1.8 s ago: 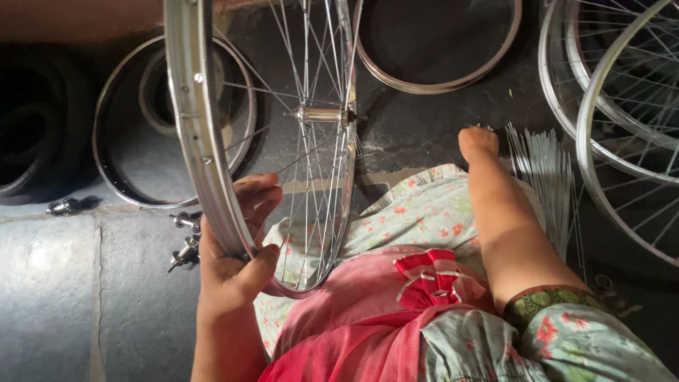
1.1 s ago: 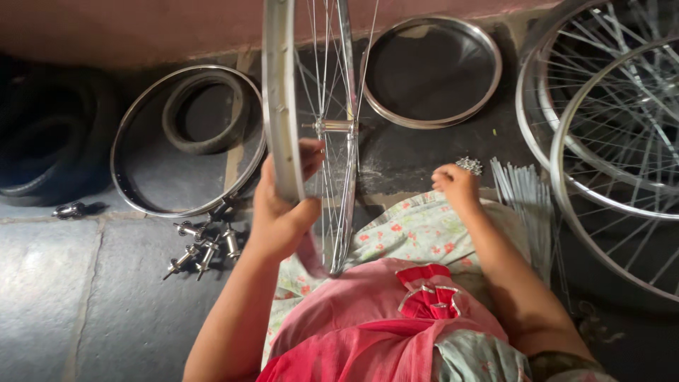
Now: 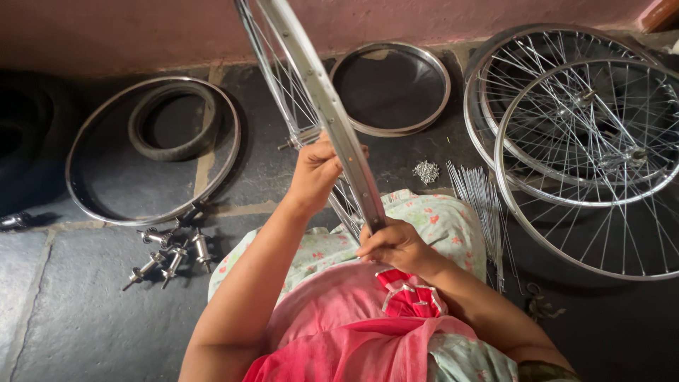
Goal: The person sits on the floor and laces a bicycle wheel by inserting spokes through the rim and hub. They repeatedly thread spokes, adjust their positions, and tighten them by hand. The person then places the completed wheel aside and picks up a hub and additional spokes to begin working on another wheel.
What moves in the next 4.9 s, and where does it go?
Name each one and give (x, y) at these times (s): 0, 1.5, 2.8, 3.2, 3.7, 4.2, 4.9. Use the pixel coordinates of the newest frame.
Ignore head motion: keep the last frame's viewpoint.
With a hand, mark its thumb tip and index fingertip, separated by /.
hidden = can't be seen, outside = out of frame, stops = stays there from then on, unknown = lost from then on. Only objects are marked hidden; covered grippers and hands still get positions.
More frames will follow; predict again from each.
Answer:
left hand: (350, 160)/(358, 153) (350, 160)/(356, 156) (352, 162)/(358, 158) (351, 162)/(358, 157) (348, 174)/(354, 160) (349, 172)/(356, 169) (344, 171)/(355, 172)
right hand: (365, 259)/(361, 253) (365, 164)/(361, 152) (364, 165)/(359, 155) (361, 164)/(360, 153) (370, 182)/(355, 165) (383, 218)/(391, 197) (382, 227)/(390, 202)

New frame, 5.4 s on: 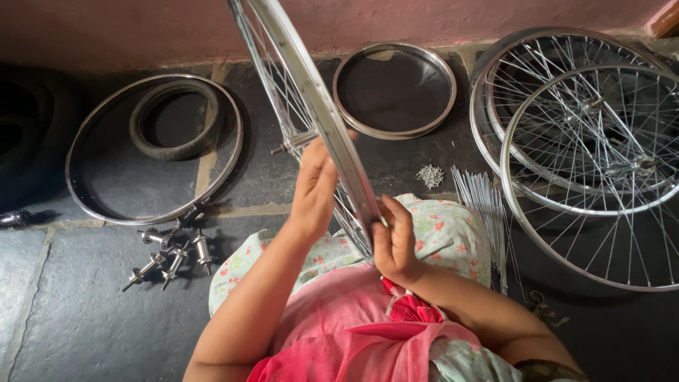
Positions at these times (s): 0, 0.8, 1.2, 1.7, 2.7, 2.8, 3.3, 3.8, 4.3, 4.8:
partly laced silver bicycle wheel: (308, 136) (273, 136) (271, 137) (288, 138) (295, 137) (294, 137) (300, 141) (304, 141) (292, 130) (317, 122)
left hand: (337, 158)/(349, 139) (238, 229)/(222, 179) (244, 237)/(233, 192) (279, 239)/(274, 194) (285, 220)/(240, 177) (287, 187)/(255, 138) (288, 259)/(286, 214) (274, 280)/(277, 239) (267, 249)/(263, 208) (369, 181)/(354, 149)
right hand: (379, 225)/(384, 198) (320, 115)/(326, 101) (305, 110)/(316, 75) (289, 141)/(279, 128) (300, 147)/(297, 141) (298, 147)/(294, 143) (409, 148)/(407, 140) (422, 193)/(419, 190) (408, 177)/(411, 175) (362, 258)/(364, 250)

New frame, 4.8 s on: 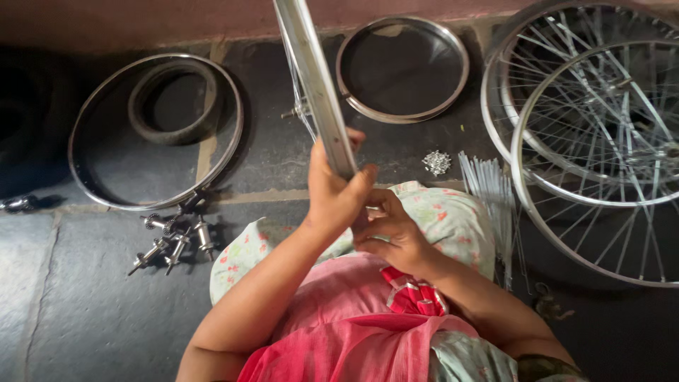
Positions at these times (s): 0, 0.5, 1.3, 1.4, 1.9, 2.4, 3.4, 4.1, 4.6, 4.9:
partly laced silver bicycle wheel: (316, 106) (326, 115) (331, 117) (332, 116) (330, 117) (328, 118) (328, 117) (327, 117) (279, 118) (274, 113)
left hand: (370, 169)/(355, 136) (367, 166)/(376, 162) (374, 170)/(377, 172) (376, 170)/(381, 171) (379, 169)/(384, 168) (381, 170)/(387, 168) (379, 174)/(390, 176) (377, 175)/(388, 177) (287, 201)/(263, 151) (236, 205)/(220, 153)
right hand: (363, 247)/(365, 239) (375, 255)/(374, 249) (440, 207)/(439, 199) (435, 193)/(436, 185) (391, 176)/(393, 170) (392, 176)/(391, 169) (395, 229)/(420, 200) (392, 233)/(414, 201) (322, 244)/(311, 221) (331, 154)/(322, 154)

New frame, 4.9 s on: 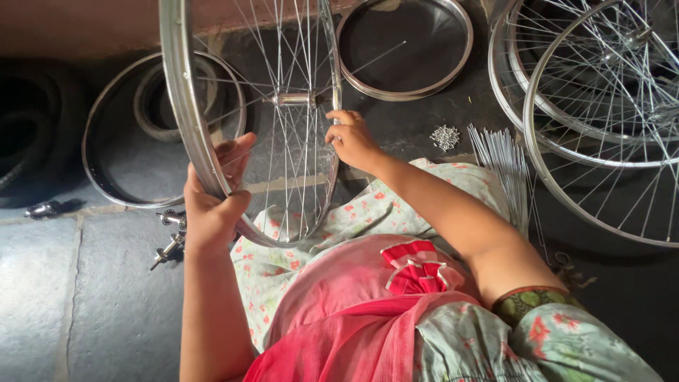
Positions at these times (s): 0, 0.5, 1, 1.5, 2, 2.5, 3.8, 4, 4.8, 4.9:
partly laced silver bicycle wheel: (276, 101) (266, 98) (255, 103) (275, 100) (288, 100) (295, 101) (299, 106) (300, 103) (305, 96) (303, 95)
left hand: (246, 194)/(225, 143) (218, 189)/(201, 137) (211, 200)/(191, 152) (233, 209)/(222, 162) (248, 208)/(243, 158) (252, 208)/(249, 160) (262, 208)/(257, 177) (265, 207)/(258, 178) (276, 216)/(269, 192) (282, 218)/(273, 198)
right hand: (337, 139)/(328, 139) (332, 138)/(323, 119) (326, 120)/(335, 91) (320, 92)/(305, 52) (336, 86)/(324, 58) (334, 68)/(336, 58) (298, 124)/(267, 102) (290, 138)/(258, 123) (300, 98)/(293, 92) (301, 89)/(298, 83)

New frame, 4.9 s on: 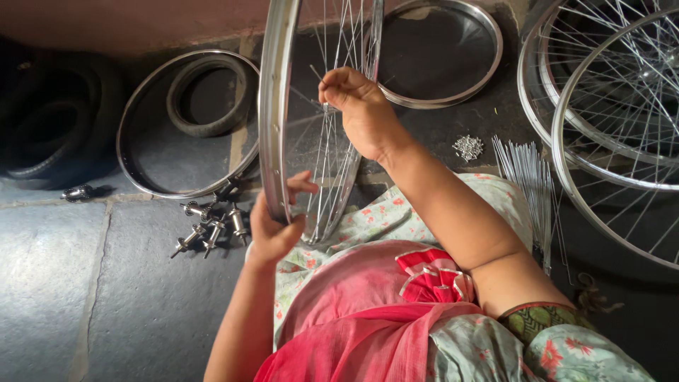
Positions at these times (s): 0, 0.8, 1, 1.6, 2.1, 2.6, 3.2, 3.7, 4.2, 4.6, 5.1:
partly laced silver bicycle wheel: (329, 98) (315, 115) (293, 116) (265, 117) (281, 115) (326, 96) (346, 105) (350, 106) (344, 108) stops
left hand: (300, 217)/(292, 196) (289, 185)/(293, 143) (266, 224)/(256, 188) (244, 230)/(226, 201) (264, 216)/(253, 185) (370, 148)/(359, 124) (389, 162)/(399, 158) (392, 166)/(400, 152) (392, 163)/(399, 165) (393, 165)/(399, 165) (397, 165)/(403, 163)
right hand: (328, 92)/(325, 86) (330, 134)/(324, 125) (407, 120)/(404, 114) (461, 150)/(463, 150) (456, 154)/(458, 148) (412, 213)/(413, 210) (401, 240)/(399, 235) (405, 239)/(404, 235) (397, 249)/(397, 243) (444, 195)/(441, 186) (416, 176)/(413, 167)

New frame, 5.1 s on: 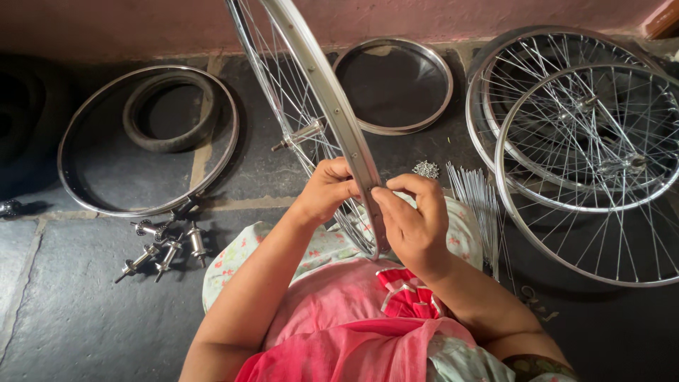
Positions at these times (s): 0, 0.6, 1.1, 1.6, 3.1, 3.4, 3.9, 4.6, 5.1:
partly laced silver bicycle wheel: (313, 131) (314, 130) (312, 129) (314, 130) (309, 130) (310, 130) (279, 123) (268, 127) (268, 124)
left hand: (362, 186)/(368, 184) (362, 186)/(370, 185) (367, 184)/(375, 183) (367, 190)/(377, 192) (351, 192)/(364, 180) (355, 193)/(367, 191) (296, 202)/(276, 156) (221, 239)/(212, 200) (206, 226)/(196, 188)
right hand: (381, 196)/(378, 187) (376, 194)/(375, 188) (380, 196)/(375, 188) (384, 208)/(377, 196) (376, 229)/(380, 203) (377, 228)/(380, 203) (301, 243)/(303, 203) (338, 164)/(338, 150) (280, 138)/(282, 107)

